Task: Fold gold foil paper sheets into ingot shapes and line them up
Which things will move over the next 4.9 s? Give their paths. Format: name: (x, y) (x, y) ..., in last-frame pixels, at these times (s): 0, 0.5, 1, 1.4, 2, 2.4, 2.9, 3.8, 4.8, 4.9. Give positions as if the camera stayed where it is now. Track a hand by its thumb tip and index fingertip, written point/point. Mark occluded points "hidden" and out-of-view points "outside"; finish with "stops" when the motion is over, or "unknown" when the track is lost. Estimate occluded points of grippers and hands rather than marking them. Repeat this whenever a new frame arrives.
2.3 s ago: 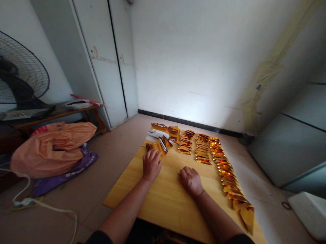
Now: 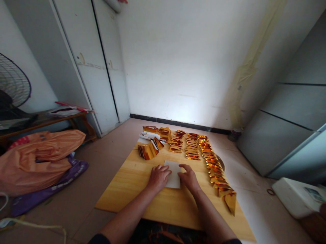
gold foil paper sheet with white back: (172, 174) (171, 174) (171, 167) (171, 168) (171, 167) (170, 165) (169, 168) stops
left hand: (165, 176)/(173, 173) (161, 172)/(169, 169) (162, 169)/(165, 156) (166, 171)/(170, 165) (165, 173)/(170, 168) (164, 174)/(169, 168) (164, 176)/(167, 172) (167, 172)/(166, 172) stops
right hand: (182, 175)/(178, 167) (180, 183)/(175, 180) (179, 167)/(179, 169) (177, 165)/(179, 168) (177, 162)/(179, 165) (176, 160)/(176, 163) (175, 162)/(176, 164) (177, 163)/(176, 163) (177, 174)/(176, 165) (180, 174)/(178, 165)

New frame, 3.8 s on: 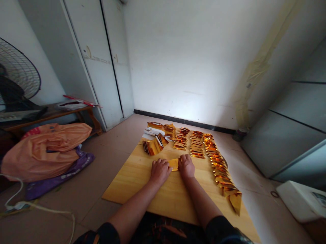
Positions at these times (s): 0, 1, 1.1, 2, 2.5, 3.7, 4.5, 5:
left hand: (171, 168)/(169, 168) (170, 170)/(168, 166) (170, 170)/(168, 166) (169, 169)/(170, 166) (167, 169)/(172, 167) (168, 161)/(169, 161) (168, 162)/(169, 158) (168, 162)/(168, 162)
right hand: (181, 160)/(180, 160) (181, 171)/(179, 162) (184, 171)/(181, 162) (180, 173)/(178, 171) (179, 168)/(178, 172) (181, 163)/(180, 164) (180, 163)/(179, 163) (178, 164)/(176, 166)

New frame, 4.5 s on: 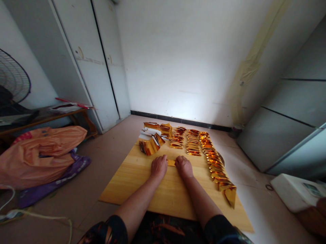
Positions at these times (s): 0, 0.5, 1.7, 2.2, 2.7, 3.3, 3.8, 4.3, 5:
left hand: (165, 161)/(166, 158) (165, 161)/(166, 161) (163, 164)/(165, 162) (161, 164)/(166, 162) (165, 164)/(166, 161) (163, 164)/(165, 162) (164, 165)/(167, 165) stops

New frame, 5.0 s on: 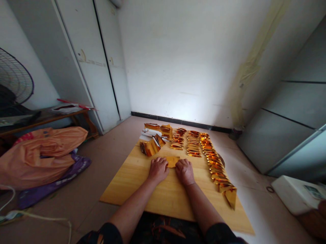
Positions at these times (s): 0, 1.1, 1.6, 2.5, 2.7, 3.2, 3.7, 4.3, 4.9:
left hand: (167, 168)/(168, 165) (166, 161)/(163, 163) (165, 162)/(163, 163) (166, 162)/(167, 164) (167, 163)/(166, 164) (167, 164)/(166, 163) (165, 164)/(166, 163) (161, 164)/(166, 163) (167, 163)/(166, 162)
right hand: (178, 166)/(176, 168) (178, 162)/(176, 161) stops

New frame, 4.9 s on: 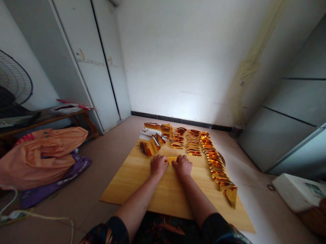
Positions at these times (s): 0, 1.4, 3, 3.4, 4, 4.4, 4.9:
gold foil paper sheet with white back: (172, 160) (174, 162) (174, 164) stops
left hand: (167, 162)/(166, 161) (166, 166)/(168, 163) (162, 168)/(167, 166) (163, 171)/(169, 168) (168, 177)/(172, 171) (171, 174)/(172, 169) (169, 173)/(172, 167)
right hand: (175, 161)/(177, 162) (180, 168)/(180, 157) (182, 165)/(179, 165) (182, 168)/(179, 167) (186, 168)/(181, 170) stops

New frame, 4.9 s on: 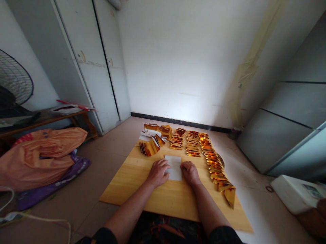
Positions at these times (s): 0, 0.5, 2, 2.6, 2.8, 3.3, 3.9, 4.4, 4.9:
gold foil paper sheet with white back: (174, 167) (173, 166) (172, 161) (171, 162) (171, 162) (171, 162) (172, 163) stops
left hand: (168, 174)/(171, 168) (170, 170)/(171, 161) (170, 175)/(172, 167) (169, 174)/(172, 167) (169, 173)/(172, 167) (165, 169)/(170, 159) (164, 168)/(169, 167) (165, 174)/(170, 170) (167, 174)/(170, 169)
right hand: (184, 168)/(180, 169) (183, 170)/(178, 165) (181, 165)/(180, 162) (178, 164)/(176, 162) (176, 164)/(175, 163) (177, 166)/(175, 163) (178, 167)/(176, 166) (177, 172)/(176, 167) (171, 163)/(175, 158)

